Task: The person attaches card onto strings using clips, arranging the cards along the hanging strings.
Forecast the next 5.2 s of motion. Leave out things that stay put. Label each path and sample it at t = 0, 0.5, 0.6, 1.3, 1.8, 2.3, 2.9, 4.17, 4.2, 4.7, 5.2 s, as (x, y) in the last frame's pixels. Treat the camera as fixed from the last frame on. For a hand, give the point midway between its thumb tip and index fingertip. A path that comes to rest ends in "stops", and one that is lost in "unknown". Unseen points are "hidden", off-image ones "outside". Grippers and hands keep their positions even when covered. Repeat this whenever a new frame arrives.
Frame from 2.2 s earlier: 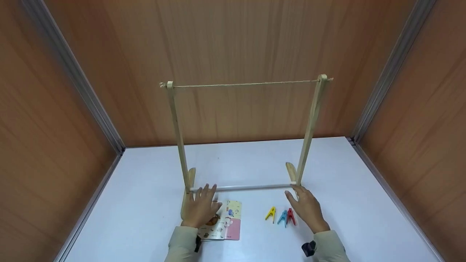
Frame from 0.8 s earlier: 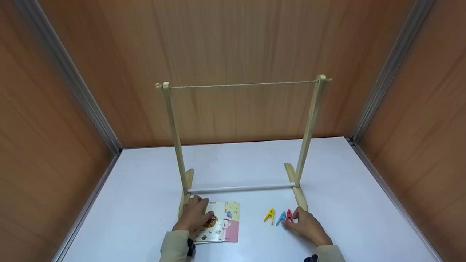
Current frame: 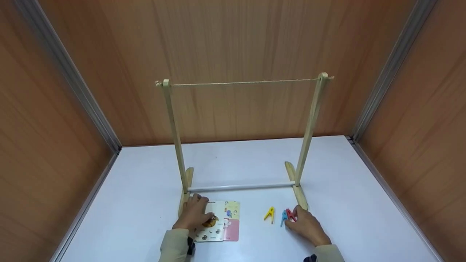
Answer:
right hand: (286, 220) (285, 222) (285, 221) (288, 222) (291, 223) (293, 219) (291, 220) (294, 220) (294, 220) (294, 217) (296, 212)

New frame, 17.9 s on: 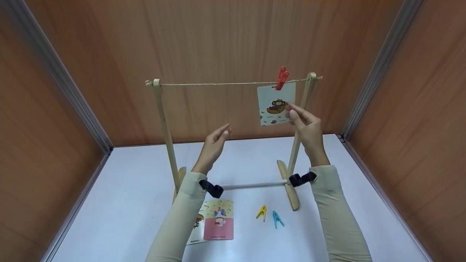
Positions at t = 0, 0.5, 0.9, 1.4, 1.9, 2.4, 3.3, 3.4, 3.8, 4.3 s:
left hand: (225, 128) (218, 149) (215, 164) (212, 181) (210, 192) (209, 199) (209, 202) stops
right hand: (287, 108) (281, 133) (280, 150) (280, 168) (279, 183) (279, 195) (275, 214) (275, 215) (273, 220) (273, 221)

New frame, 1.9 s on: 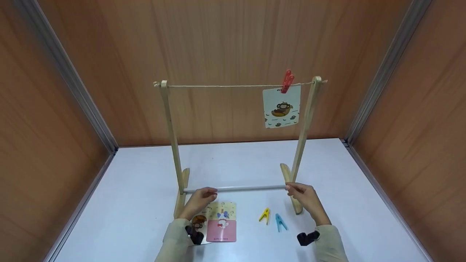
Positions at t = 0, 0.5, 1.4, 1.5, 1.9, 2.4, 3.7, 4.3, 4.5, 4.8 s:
left hand: (213, 194) (212, 200) (213, 204) (212, 204) (212, 205) stops
right hand: (283, 186) (282, 198) (278, 217) (278, 218) (276, 223) stops

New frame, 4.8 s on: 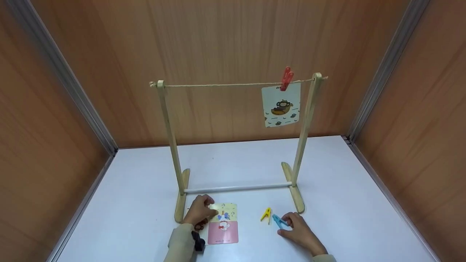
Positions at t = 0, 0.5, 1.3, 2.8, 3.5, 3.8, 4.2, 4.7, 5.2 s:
left hand: (212, 209) (212, 208) (212, 208) (210, 204) (210, 202) (209, 202) (210, 203) (210, 201) (211, 198)
right hand: (276, 226) (277, 227) (278, 228) (281, 220) (280, 219) (281, 218) (281, 216) stops

